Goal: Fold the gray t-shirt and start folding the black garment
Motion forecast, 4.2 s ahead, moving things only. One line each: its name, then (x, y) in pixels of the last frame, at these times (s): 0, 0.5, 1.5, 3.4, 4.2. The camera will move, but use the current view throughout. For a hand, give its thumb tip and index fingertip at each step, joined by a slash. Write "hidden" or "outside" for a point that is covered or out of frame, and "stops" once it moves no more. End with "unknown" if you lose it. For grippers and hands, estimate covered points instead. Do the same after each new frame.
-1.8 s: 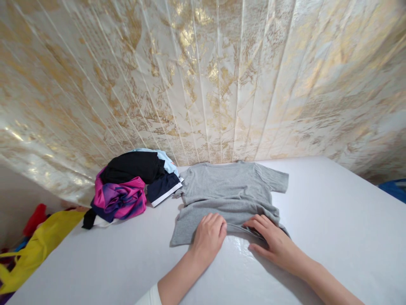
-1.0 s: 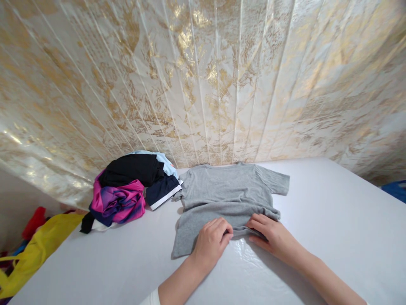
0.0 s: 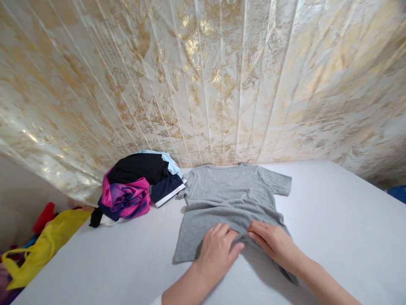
gray t-shirt: (231, 203) (230, 207) (232, 211) (235, 177) (237, 227)
left hand: (241, 246)/(238, 243) (215, 238)/(217, 239) (208, 245)/(204, 243) (192, 196)/(187, 197) (205, 288)/(204, 277)
right hand: (249, 233)/(251, 243) (258, 243)/(257, 243) (281, 228)/(271, 233) unknown

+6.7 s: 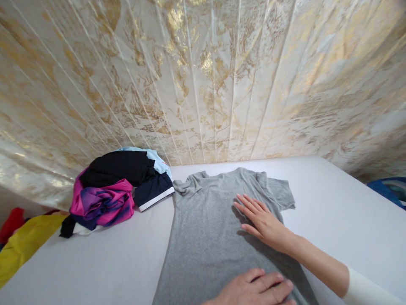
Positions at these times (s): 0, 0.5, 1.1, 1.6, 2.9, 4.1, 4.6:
gray t-shirt: (223, 232) (226, 225) (224, 224) (218, 210) (215, 208) (218, 210) (219, 210)
left hand: outside/(290, 301) (257, 280)/(261, 250) (195, 188)/(197, 182) (191, 171)/(188, 168) (172, 174)/(172, 172) (196, 174)/(196, 170) (203, 179)/(201, 169)
right hand: (243, 219)/(236, 201) (252, 202)/(249, 187) (244, 202)/(244, 189) (242, 163)/(243, 161) (217, 173)/(214, 166) (237, 169)/(242, 163) (237, 168)/(240, 162)

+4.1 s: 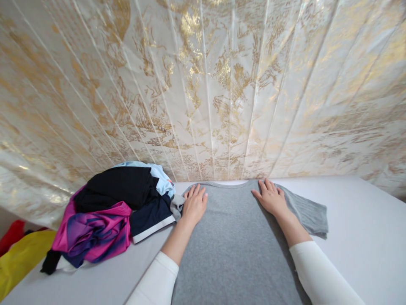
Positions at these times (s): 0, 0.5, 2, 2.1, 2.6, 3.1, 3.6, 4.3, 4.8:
gray t-shirt: (232, 242) (233, 242) (251, 270) stops
left hand: (205, 195)/(206, 189) (214, 201)/(211, 188) outside/(218, 269) outside/(212, 269) outside/(211, 279) outside/(210, 277) outside outside outside
right hand: (254, 190)/(259, 182) (254, 189)/(257, 181) (204, 231)/(203, 210) (219, 258)/(214, 230) outside/(286, 286) outside/(293, 288) outside outside/(271, 261) (302, 292)/(288, 251)

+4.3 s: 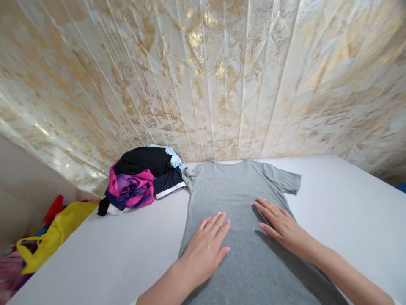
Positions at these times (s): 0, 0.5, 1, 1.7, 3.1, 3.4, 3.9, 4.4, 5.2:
left hand: (226, 248)/(229, 224) (276, 289)/(287, 272) outside outside/(317, 290) (300, 289)/(315, 288) (242, 270)/(249, 246) (236, 290)/(240, 279) (250, 295)/(245, 290) (253, 288)/(251, 283)
right hand: (258, 225)/(252, 204) (270, 217)/(264, 198) (266, 218)/(261, 199) (284, 198)/(276, 183) (229, 198)/(225, 183) (232, 212)/(225, 196) (250, 270)/(236, 237) (248, 253)/(239, 245) (242, 238)/(241, 245)

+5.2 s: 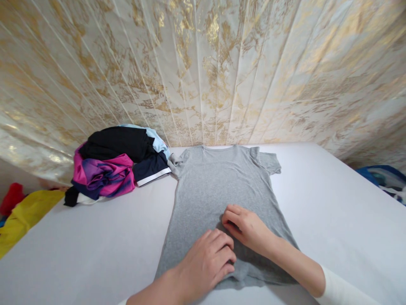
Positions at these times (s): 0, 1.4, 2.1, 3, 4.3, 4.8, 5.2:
gray t-shirt: (225, 205) (226, 206) (226, 207) (226, 206) (221, 191) (219, 192) (220, 195)
left hand: (235, 268)/(234, 263) (219, 277)/(221, 281) (234, 290)/(228, 286) (204, 274)/(214, 276) (228, 243)/(238, 234) (200, 162)/(198, 156) (225, 186)/(224, 172)
right hand: (228, 222)/(226, 229) (250, 279)/(248, 287) (252, 273)/(253, 275) (254, 265)/(249, 272) (212, 190)/(207, 176) (235, 162)/(240, 154) (232, 167)/(232, 158)

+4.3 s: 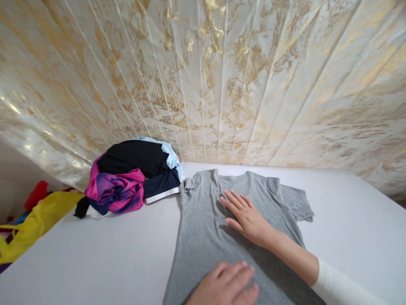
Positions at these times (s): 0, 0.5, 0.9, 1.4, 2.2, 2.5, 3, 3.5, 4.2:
gray t-shirt: (240, 234) (234, 226) (239, 238) (238, 223) stops
left hand: (244, 303)/(257, 293) (212, 183)/(210, 175) (241, 218)/(240, 200) outside unknown
right hand: (225, 222)/(220, 202) (251, 187)/(257, 177) (248, 193)/(249, 181) (254, 206)/(254, 191) (274, 195)/(271, 183) (269, 194)/(269, 184) (252, 184)/(259, 177) (252, 184)/(262, 177) (187, 196)/(187, 175)

